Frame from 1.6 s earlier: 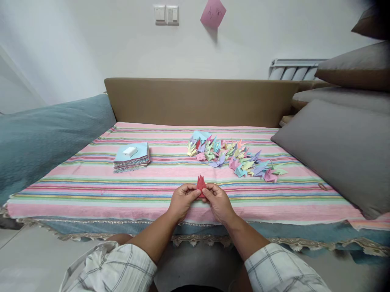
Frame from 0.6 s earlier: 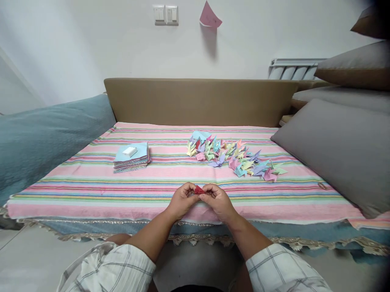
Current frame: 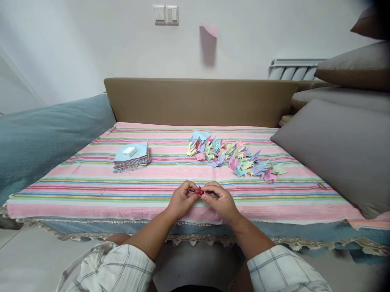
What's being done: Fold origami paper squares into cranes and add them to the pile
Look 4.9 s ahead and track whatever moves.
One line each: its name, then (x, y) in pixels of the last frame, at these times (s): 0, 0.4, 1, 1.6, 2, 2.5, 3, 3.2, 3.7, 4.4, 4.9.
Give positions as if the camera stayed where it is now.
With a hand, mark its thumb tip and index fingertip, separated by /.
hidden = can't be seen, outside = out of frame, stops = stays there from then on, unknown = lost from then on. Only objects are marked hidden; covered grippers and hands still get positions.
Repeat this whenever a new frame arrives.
red paper crane: (199, 192) (202, 199) (203, 201) (203, 199) (202, 197) (202, 197) (202, 195) (200, 191) (201, 195) (202, 198) (203, 202)
left hand: (202, 195)/(197, 191) (204, 205)/(200, 195) (204, 206)/(198, 196) (204, 204)/(197, 196) (205, 203)/(197, 196) (205, 203)/(197, 196) (204, 199)/(197, 191) (204, 198)/(196, 190) (204, 199)/(199, 192) (204, 205)/(200, 196) (205, 208)/(204, 201)
right hand: (202, 196)/(200, 190) (204, 200)/(201, 198) (207, 193)/(202, 199) (205, 196)/(202, 196) (204, 199)/(202, 196) (205, 195)/(205, 197) (205, 193)/(204, 193) (203, 196)/(203, 183) (205, 191)/(204, 188) (205, 196)/(202, 191) (205, 201)/(206, 199)

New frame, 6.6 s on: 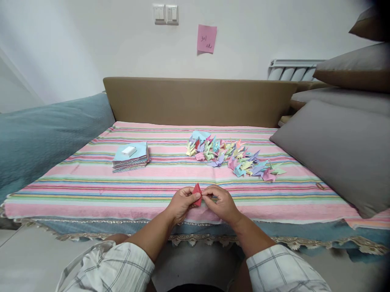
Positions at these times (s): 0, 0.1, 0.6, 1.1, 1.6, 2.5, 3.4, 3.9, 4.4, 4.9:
red paper crane: (197, 195) (197, 195) (195, 193) (193, 191) (192, 191) (199, 186) (204, 183) (198, 189) (200, 190) (202, 190)
right hand: (204, 197)/(202, 197) (205, 197)/(202, 196) (201, 197)/(202, 192) (197, 199)/(200, 204) (196, 200)/(200, 205) (201, 192)/(200, 197) (203, 191)/(204, 189) (201, 196)/(200, 190) (203, 192)/(201, 190) (207, 188)/(204, 193)

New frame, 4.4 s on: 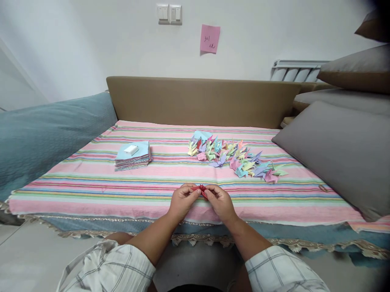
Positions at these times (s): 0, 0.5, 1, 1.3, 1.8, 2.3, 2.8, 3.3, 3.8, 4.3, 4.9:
red paper crane: (202, 190) (204, 190) (203, 190) (201, 190) (202, 192) (202, 190) (201, 191) (202, 191) (202, 189) (199, 183) (210, 174)
left hand: (200, 191)/(200, 195) (201, 191)/(201, 190) (201, 190)/(197, 191) (200, 189)/(201, 189) (202, 191)/(202, 190) (199, 187)/(201, 189) (200, 188)/(199, 190) (198, 188)/(200, 189) (195, 186)/(195, 188) (190, 183)/(190, 185) (192, 183)/(195, 185)
right hand: (205, 191)/(202, 190) (209, 187)/(205, 193) (208, 187)/(204, 190) (206, 189)/(203, 189) (206, 188)/(203, 192) (207, 186)/(204, 190) (205, 187)/(202, 192) (205, 186)/(205, 193) (210, 183)/(210, 188) (218, 180)/(217, 181) (216, 179)/(214, 181)

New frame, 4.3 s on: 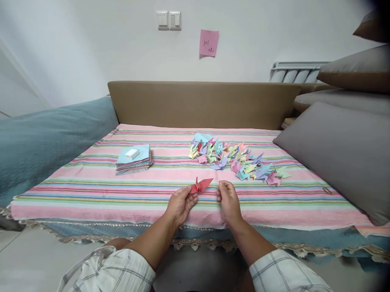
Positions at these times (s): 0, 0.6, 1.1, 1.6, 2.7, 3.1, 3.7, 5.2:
red paper crane: (200, 187) (212, 177) (241, 169) (223, 174) stops
left hand: (191, 186)/(192, 188) (193, 187)/(196, 189) (194, 187)/(198, 190) (194, 188)/(197, 191) (174, 173)/(174, 171) (140, 167)/(136, 159) (136, 159)/(137, 162) (134, 153)/(133, 157)
right hand: (220, 183)/(219, 185) (218, 183)/(216, 184) (249, 173)/(245, 175) (228, 174)/(226, 180) (208, 191)/(208, 193) (203, 193)/(204, 196) stops

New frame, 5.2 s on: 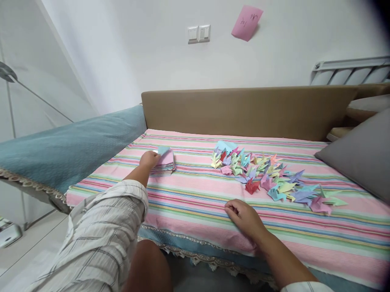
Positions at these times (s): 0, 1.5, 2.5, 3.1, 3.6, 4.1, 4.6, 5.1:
light blue paper square: (161, 152) (207, 176) (220, 209) (221, 209) (219, 206) (220, 198) stops
left hand: (161, 156)/(159, 160) (206, 189)/(207, 188) (204, 222)/(205, 201) (204, 222)/(204, 200) (202, 211)/(202, 202) (201, 202)/(198, 206) (199, 199)/(195, 203) (226, 231)/(229, 209)
right hand: (228, 208)/(226, 211) (233, 207)/(233, 196) (238, 216)/(232, 201) (239, 217)/(230, 204) (235, 215)/(229, 211) (238, 206)/(236, 207) (240, 203)/(242, 209) (240, 205)/(241, 204)

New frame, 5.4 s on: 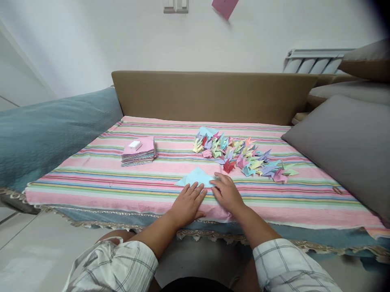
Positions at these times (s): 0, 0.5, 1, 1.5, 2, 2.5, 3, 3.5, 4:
light blue paper square: (197, 178) (197, 178) (198, 178) (198, 178) (199, 179) (199, 179) (197, 188) (198, 185) (199, 183)
right hand: (214, 187)/(209, 183) (222, 191)/(219, 188) (222, 187)/(218, 181) (214, 185)/(214, 181) (215, 187)/(213, 181) (214, 188)/(212, 180) (220, 198)/(209, 193) (221, 190)/(210, 186) (219, 200)/(212, 179)

